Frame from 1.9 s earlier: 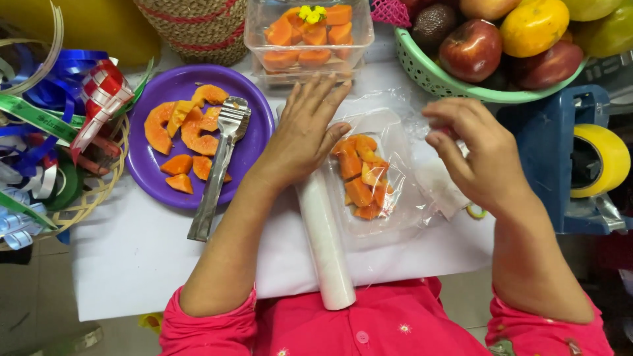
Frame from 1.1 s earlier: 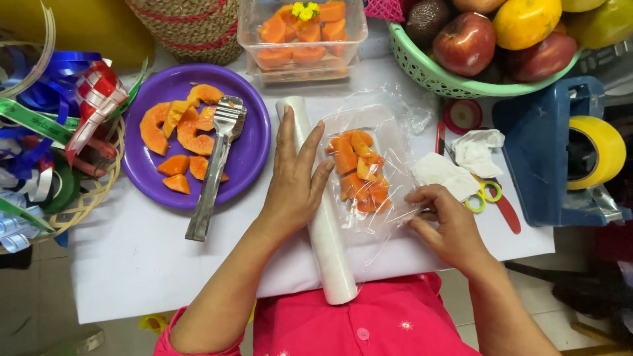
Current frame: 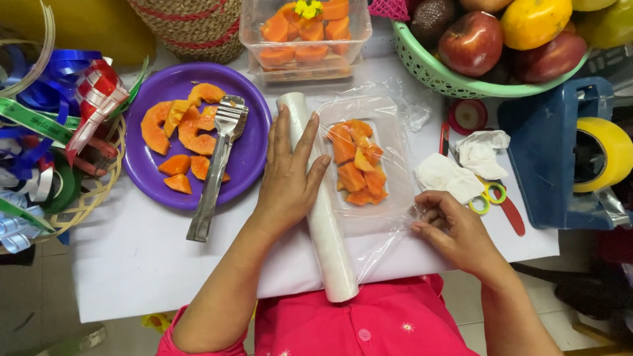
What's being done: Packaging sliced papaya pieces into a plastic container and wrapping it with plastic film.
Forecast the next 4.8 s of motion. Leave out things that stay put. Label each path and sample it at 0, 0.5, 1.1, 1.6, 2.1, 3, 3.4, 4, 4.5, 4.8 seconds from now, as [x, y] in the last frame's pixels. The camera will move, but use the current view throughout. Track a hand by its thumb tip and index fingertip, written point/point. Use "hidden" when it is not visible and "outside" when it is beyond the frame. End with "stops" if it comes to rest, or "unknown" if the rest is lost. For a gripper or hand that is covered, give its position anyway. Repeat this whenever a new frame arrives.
roll of plastic cling film: [320, 202] [319, 204] [319, 204] [319, 203] [323, 205] [327, 212] stops
folded white tissue: [448, 178] [448, 178] [448, 178] [448, 178] [448, 178] [448, 178] [448, 178] [448, 178] [444, 183] [466, 172]
left hand: [327, 154]/[315, 113] [326, 158]/[315, 117] [329, 156]/[310, 117] [327, 156]/[309, 114] [322, 155]/[313, 120] [376, 197]/[362, 188] [395, 205]/[384, 182] [344, 156]/[353, 133] [319, 133]/[320, 108] [316, 132]/[314, 105]
right hand: [415, 223]/[420, 197] [443, 144]/[436, 136] [362, 105]/[366, 90] [407, 112]/[399, 82] [522, 115]/[438, 91] [462, 150]/[356, 180] [458, 176]/[354, 206] [464, 158]/[452, 140] [455, 190]/[456, 168] [483, 173]/[481, 160]

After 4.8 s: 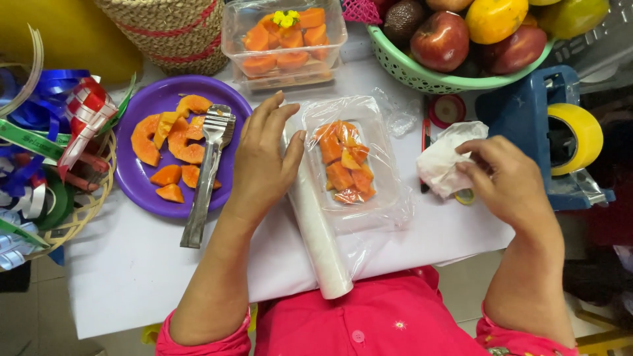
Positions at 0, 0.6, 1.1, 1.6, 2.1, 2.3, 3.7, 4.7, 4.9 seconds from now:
roll of plastic cling film: [308, 201] [305, 204] [303, 200] [302, 193] [276, 194] [277, 197] [296, 187] [288, 190] [290, 190]
shallow clear tray of papaya pieces: [351, 163] [351, 163] [338, 170] [339, 167] [336, 166] [336, 167] [355, 153] [360, 153] [362, 152]
folded white tissue: [447, 163] [458, 145] stops
left hand: [299, 133]/[296, 108] [300, 178]/[277, 148] [306, 193]/[270, 163] [308, 194]/[274, 164] [297, 191]/[251, 152] [300, 198]/[253, 154] [310, 181]/[309, 143] [344, 195]/[322, 145] [357, 204]/[337, 146]
right hand: [464, 164]/[461, 152] [342, 165]/[352, 112] [321, 161]/[337, 104] [322, 163]/[340, 104] [320, 163]/[338, 104] [320, 164]/[339, 105] [336, 150]/[358, 91] [385, 122]/[378, 76] [408, 128]/[413, 76]

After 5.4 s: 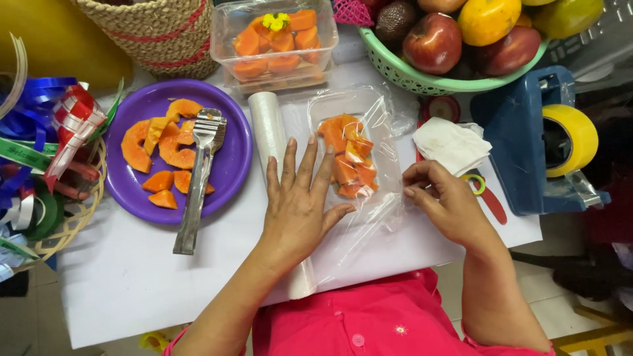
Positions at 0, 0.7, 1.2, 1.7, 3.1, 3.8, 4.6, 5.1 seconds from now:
red utility knife: [418, 150] [418, 150] [418, 150] [427, 167] [421, 161] [423, 155] [261, 130] [227, 127]
left hand: [352, 208]/[332, 148] [349, 199]/[326, 147] [295, 176]/[281, 139] [293, 178]/[289, 147] [383, 237]/[364, 194] [389, 255]/[376, 203] [380, 255]/[375, 202] [379, 255]/[373, 203]
right hand: [409, 190]/[409, 175] [468, 171]/[475, 158] [423, 176]/[428, 162] [451, 193]/[445, 168] [409, 183]/[424, 184] [448, 169]/[449, 150] [353, 123]/[344, 108] [322, 119]/[321, 85]

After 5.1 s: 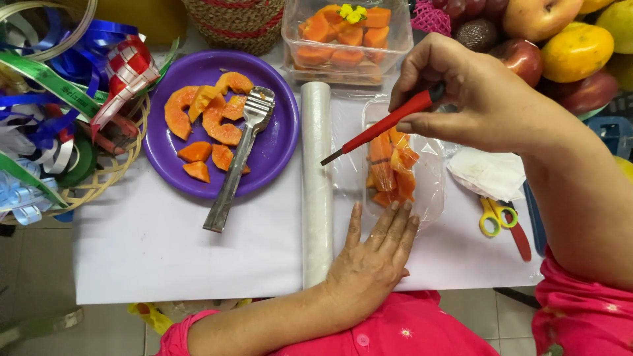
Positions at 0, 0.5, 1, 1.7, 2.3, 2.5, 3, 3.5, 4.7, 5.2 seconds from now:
red utility knife: [386, 123] [391, 101] [367, 93] [358, 102] [356, 98] [356, 97] [358, 81] [374, 55] [376, 47] [364, 72]
right hand: [400, 125]/[409, 91] [395, 95]/[394, 79] [368, 89]/[367, 79] [365, 106]/[354, 94] [358, 92]/[355, 77] [359, 91]/[357, 76] [358, 68]/[359, 58] [371, 41]/[374, 31] [375, 28]/[375, 19] [362, 59]/[362, 49]

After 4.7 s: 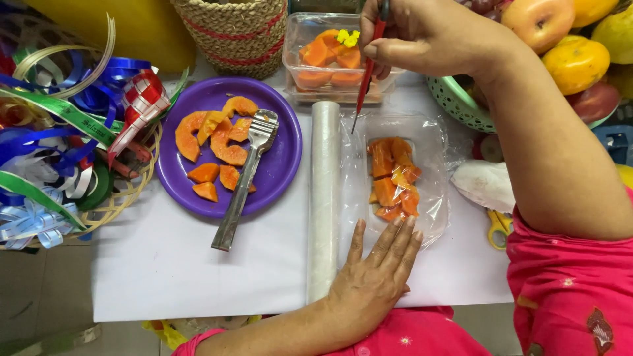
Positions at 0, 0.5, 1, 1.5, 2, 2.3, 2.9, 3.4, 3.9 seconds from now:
red utility knife: [369, 67] [359, 90] [359, 65] [365, 58] [380, 49] [368, 63] [355, 71] [347, 88] [339, 88]
left hand: [407, 283]/[419, 233] [407, 284]/[419, 234] [407, 285]/[418, 233] [406, 286]/[417, 233] [405, 291]/[415, 237] [406, 291]/[414, 237] [404, 292]/[414, 239] [404, 291]/[415, 238] [402, 296]/[413, 236]
right hand: [366, 50]/[366, 42] [356, 79]/[356, 70] [358, 53]/[357, 41] [364, 43]/[364, 37] [383, 19]/[382, 22] [367, 39]/[370, 38] [352, 57]/[353, 49] [339, 75]/[342, 65] [330, 76]/[336, 67]

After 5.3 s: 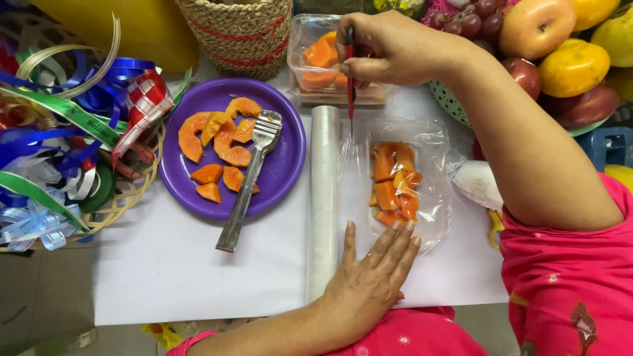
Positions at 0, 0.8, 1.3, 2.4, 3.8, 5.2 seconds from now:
red utility knife: [350, 84] [364, 59] [363, 58] hidden [489, 113] [382, 128]
left hand: [403, 294]/[417, 239] [402, 293]/[417, 239] [402, 292]/[418, 239] [402, 291]/[418, 239] [402, 248]/[399, 201] [339, 125]/[343, 106]
right hand: [351, 67]/[347, 58] [369, 49]/[361, 36] [371, 55]/[362, 36] unknown

